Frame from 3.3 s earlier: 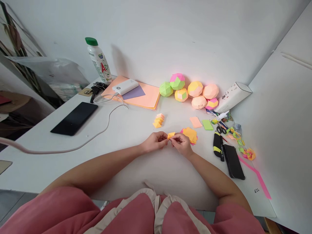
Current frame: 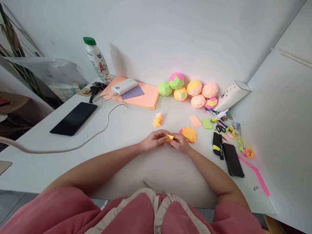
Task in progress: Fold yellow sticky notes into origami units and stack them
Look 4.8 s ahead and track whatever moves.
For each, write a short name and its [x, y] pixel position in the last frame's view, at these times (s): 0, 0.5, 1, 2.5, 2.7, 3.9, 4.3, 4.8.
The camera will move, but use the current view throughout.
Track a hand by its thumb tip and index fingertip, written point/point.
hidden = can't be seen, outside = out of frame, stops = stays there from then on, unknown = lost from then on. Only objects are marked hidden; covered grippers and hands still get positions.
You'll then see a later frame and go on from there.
left hand: [168, 138]/[170, 136] [167, 135]/[166, 138] [167, 138]/[169, 140] [168, 138]/[166, 140] [168, 137]/[165, 140] stops

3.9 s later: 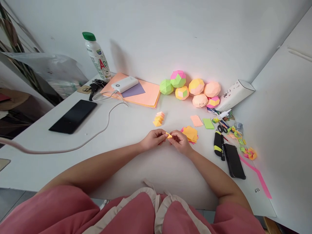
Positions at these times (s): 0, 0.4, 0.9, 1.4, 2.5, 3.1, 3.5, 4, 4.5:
yellow folded origami unit: [169, 135] [169, 137] [170, 137] [170, 136] [169, 135] [167, 135] [166, 134] [166, 133] [155, 126]
left hand: [168, 135]/[165, 139] [169, 134]/[164, 141] [168, 134]/[164, 139] [169, 134]/[165, 137] [167, 132]/[165, 136] [169, 138]/[167, 139] [169, 135]/[163, 137] [172, 167]/[178, 162] [173, 177]/[182, 163]
right hand: [170, 139]/[171, 139] [169, 139]/[169, 141] [171, 139]/[169, 140] [171, 137]/[170, 137] [172, 137]/[169, 137] [171, 138]/[168, 140] [170, 137]/[170, 140] [171, 135]/[170, 137] [160, 126]/[160, 128]

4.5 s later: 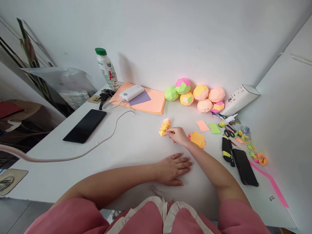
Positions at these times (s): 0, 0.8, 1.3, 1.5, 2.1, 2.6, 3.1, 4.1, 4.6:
yellow sticky note: [197, 139] [197, 139] [197, 139] [197, 139] [197, 139] [197, 139] [195, 139] [190, 148] [181, 152]
left hand: [183, 186]/[192, 171] [182, 185]/[191, 170] [183, 174]/[178, 150] [184, 175]/[179, 150] [188, 202]/[192, 195] [176, 151]/[179, 154] [178, 150]/[179, 152] [181, 152]/[183, 148] [178, 146]/[177, 153]
right hand: [167, 132]/[166, 135] [165, 136]/[167, 131] [183, 132]/[176, 133] [185, 133]/[177, 135] [188, 133]/[178, 135] [186, 145]/[179, 152] [194, 144]/[192, 140] [196, 142]/[194, 150] [187, 148]/[186, 145]

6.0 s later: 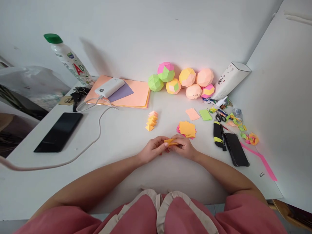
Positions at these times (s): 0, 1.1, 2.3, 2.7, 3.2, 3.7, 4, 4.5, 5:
right hand: [170, 146]/[168, 146] [172, 144]/[171, 140] [172, 141]/[174, 144] [171, 144]/[173, 144] [172, 140]/[175, 145] stops

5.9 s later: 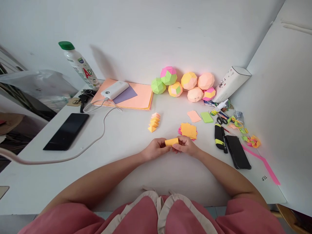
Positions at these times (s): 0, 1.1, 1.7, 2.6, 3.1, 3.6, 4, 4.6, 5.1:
left hand: [173, 148]/[172, 150] [171, 148]/[169, 149] [172, 148]/[170, 149] [171, 149]/[169, 150] [170, 150]/[166, 150] [168, 138]/[168, 141] [169, 142]/[169, 141] [169, 139]/[166, 142] [169, 138]/[167, 145]
right hand: [173, 145]/[173, 146] [173, 145]/[176, 149] [173, 149]/[172, 147] [173, 150]/[173, 147] [174, 148]/[174, 147] [174, 145]/[174, 146] [174, 144]/[171, 144] [175, 148]/[175, 137] [174, 146]/[174, 147]

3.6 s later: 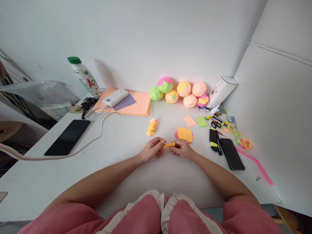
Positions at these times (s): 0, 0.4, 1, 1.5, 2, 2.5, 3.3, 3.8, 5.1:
left hand: [165, 141]/[165, 144] [166, 144]/[166, 144] [165, 142]/[163, 146] [166, 141]/[164, 148] [169, 147]/[168, 147] [168, 146]/[166, 147] stops
right hand: [170, 148]/[170, 149] [171, 147]/[168, 147] [171, 151]/[172, 141] [170, 149]/[170, 150] [171, 145]/[172, 147] [169, 146]/[171, 146] [169, 145]/[172, 145] [169, 144]/[169, 148] [169, 144]/[169, 147]

